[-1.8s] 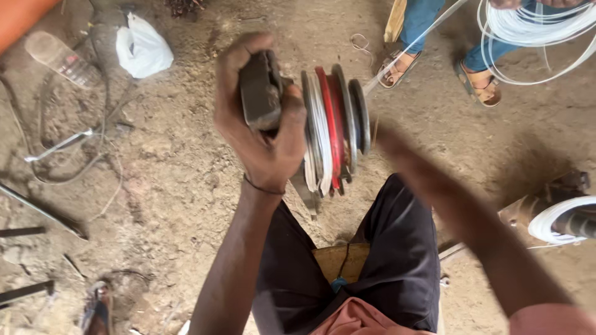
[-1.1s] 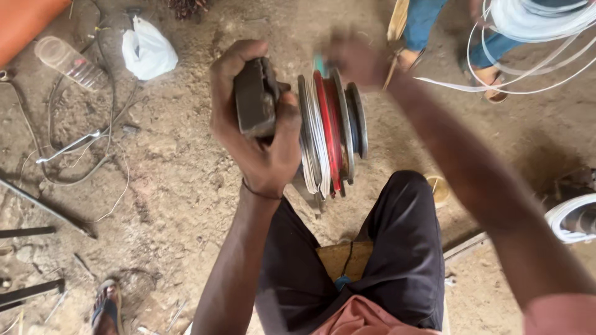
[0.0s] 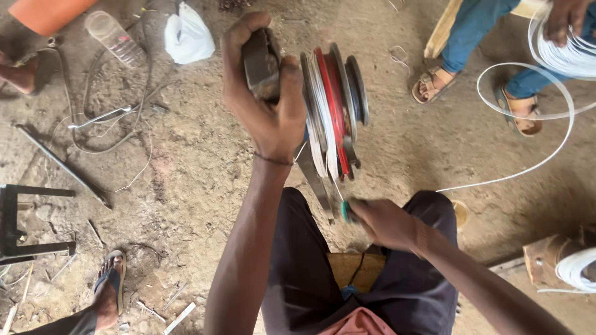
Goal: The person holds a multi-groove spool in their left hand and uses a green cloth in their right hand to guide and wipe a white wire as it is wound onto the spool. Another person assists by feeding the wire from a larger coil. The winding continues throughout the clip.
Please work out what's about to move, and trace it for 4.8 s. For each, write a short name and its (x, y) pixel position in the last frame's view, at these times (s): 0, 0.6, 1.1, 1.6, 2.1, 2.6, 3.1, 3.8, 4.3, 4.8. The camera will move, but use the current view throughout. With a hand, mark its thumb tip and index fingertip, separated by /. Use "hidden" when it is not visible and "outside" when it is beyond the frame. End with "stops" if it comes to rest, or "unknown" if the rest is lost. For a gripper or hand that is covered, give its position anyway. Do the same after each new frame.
multi-groove spool with metal handle: (328, 110) (351, 137) (349, 117) (343, 109) (357, 141) (352, 118) (347, 119) (357, 140) (347, 103) (343, 119)
green cloth: (346, 211) (346, 153) (346, 63) (356, 227) (360, 202) (368, 161) (344, 197) (350, 204) (358, 213) (342, 194)
white wire: (319, 116) (334, 143) (337, 125) (334, 115) (339, 144) (343, 124) (334, 124) (331, 147) (336, 111) (330, 129)
left hand: (285, 56)/(265, 23) (311, 95)/(293, 54) (311, 62)/(294, 26) (302, 56)/(286, 19) (318, 99)/(303, 57) (319, 61)/(304, 29) (311, 66)/(295, 32) (321, 101)/(303, 57) (309, 53)/(295, 18) (304, 63)/(290, 30)
right hand: (361, 215)/(350, 204) (347, 157)/(336, 153) (392, 78)/(379, 63) (382, 227)/(363, 215) (347, 136)/(341, 133) (399, 131)/(400, 126) (359, 208)/(349, 198) (355, 144)/(339, 123) (394, 180)/(379, 171) (360, 201)/(351, 183)

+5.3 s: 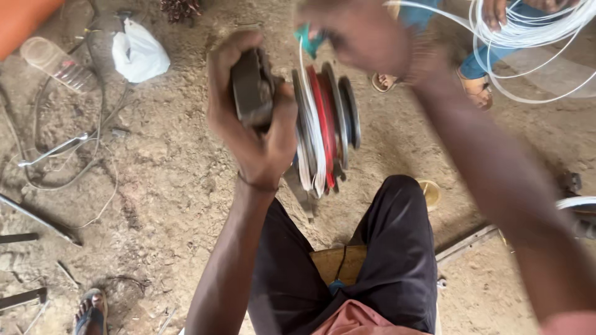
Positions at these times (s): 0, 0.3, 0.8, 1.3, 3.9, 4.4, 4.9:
multi-groove spool with metal handle: (319, 127) (311, 125) (320, 133) (315, 113) hidden hidden hidden
green cloth: (308, 40) (306, 38) (301, 32) (337, 221) hidden hidden hidden
white wire: (311, 132) (308, 129) (309, 139) (305, 118) hidden hidden hidden
left hand: (276, 82)/(257, 43) (265, 77)/(242, 42) (278, 85)/(261, 43) (273, 66)/(247, 30) unknown
right hand: (338, 50)/(314, 40) (326, 186)/(327, 188) (326, 6)/(305, 6) (361, 224)/(354, 216) unknown

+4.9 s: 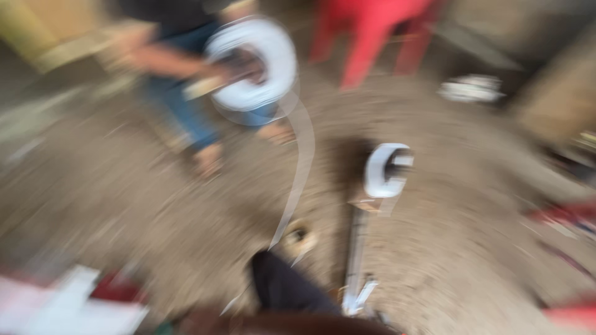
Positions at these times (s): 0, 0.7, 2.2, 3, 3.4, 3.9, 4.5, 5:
multi-groove spool with metal handle: hidden (104, 270) (98, 272) (100, 308) (66, 311) (83, 302) (54, 320) (104, 322)
green cloth: hidden (67, 198) (210, 294) (213, 302) (215, 307) (73, 235) (227, 323) (48, 226)
white wire: hidden (103, 281) (137, 254) (151, 268) (125, 273) (86, 310) (116, 279) (116, 319)

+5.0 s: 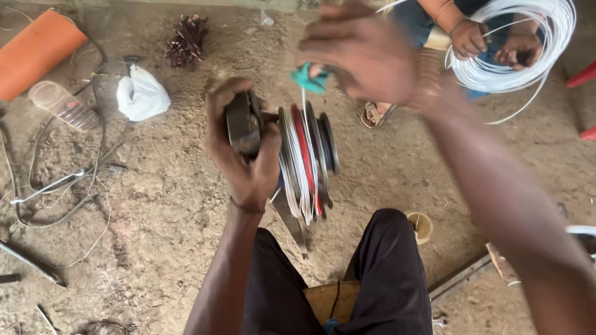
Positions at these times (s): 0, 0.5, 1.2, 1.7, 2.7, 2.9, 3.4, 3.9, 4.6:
multi-groove spool with metal handle: (303, 160) (275, 144) (279, 153) (286, 152) (291, 147) (297, 143) (281, 138) (278, 142) (295, 141)
green cloth: (308, 78) (316, 236) (303, 177) (289, 109) (318, 219) (324, 231) (310, 258) (310, 262) (347, 266)
white wire: (295, 166) (268, 155) (273, 165) (279, 157) (276, 152) (282, 150) (259, 149) (253, 151) (288, 147)
left hand: (263, 120)/(247, 86) (235, 108)/(211, 75) (237, 119)/(211, 82) (243, 114)/(219, 81) (251, 109)/(236, 75) (259, 101)/(242, 65) (239, 92)/(221, 62) (237, 95)/(218, 67) (258, 87)/(242, 58)
right hand: (321, 73)/(312, 69) (327, 236)/(321, 232) (313, 208)/(301, 195) (311, 95)/(301, 99) (331, 220)/(323, 223) (337, 234)/(329, 229) (322, 267)/(317, 265) (323, 272)/(316, 265) (366, 267)/(349, 253)

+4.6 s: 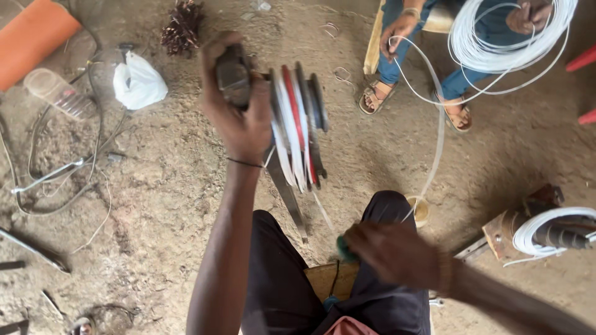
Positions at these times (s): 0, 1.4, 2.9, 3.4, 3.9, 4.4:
multi-groove spool with metal handle: (292, 125) (280, 147) (291, 152) (284, 130) (284, 142) (288, 150)
green cloth: (345, 248) (312, 112) hidden (335, 196) (316, 206) (296, 84)
white wire: (286, 132) (274, 152) (287, 159) (279, 137) (282, 148) (281, 156)
left hand: (254, 70)/(237, 40) (242, 112)/(216, 74) (260, 120)/(236, 83) (246, 92)/(220, 60) (244, 104)/(223, 70) (250, 114)/(223, 69)
right hand: (362, 249)/(347, 236) (332, 96)/(317, 90) (301, 134)/(298, 121) (361, 165)/(350, 161) (327, 206)/(317, 200) (318, 89)/(296, 82)

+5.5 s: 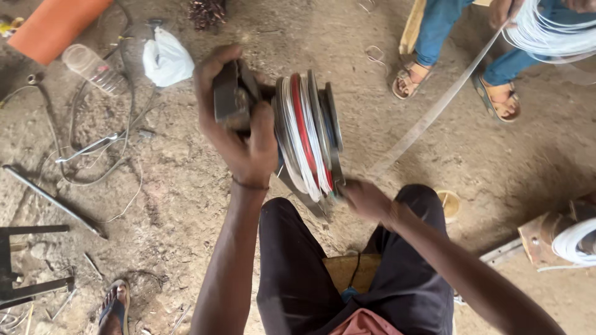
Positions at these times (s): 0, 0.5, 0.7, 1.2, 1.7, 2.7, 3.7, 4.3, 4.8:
multi-groove spool with metal handle: (304, 133) (329, 144) (334, 156) (320, 127) (316, 140) (320, 127) (312, 128) (305, 125) (336, 127)
green cloth: hidden (351, 78) (362, 126) (383, 226) (369, 225) (352, 225) (348, 208) (336, 215) (353, 35)
white wire: (296, 140) (321, 150) (325, 157) (314, 131) (309, 138) (315, 126) (305, 127) (298, 122) (328, 133)
left hand: (260, 97)/(236, 56) (287, 111)/(267, 67) (300, 131)/(277, 85) (285, 92)/(256, 46) (278, 111)/(246, 62) (279, 87)/(256, 52) (273, 97)/(245, 43) (262, 85)/(241, 39) (295, 83)/(278, 39)
right hand: (345, 193)/(336, 190) (377, 75)/(375, 63) (342, 118)/(330, 103) (410, 188)/(402, 179) (346, 190)/(335, 182) (369, 231)/(357, 219) (362, 210)/(349, 201) (351, 222)/(344, 207) (399, 46)/(377, 40)

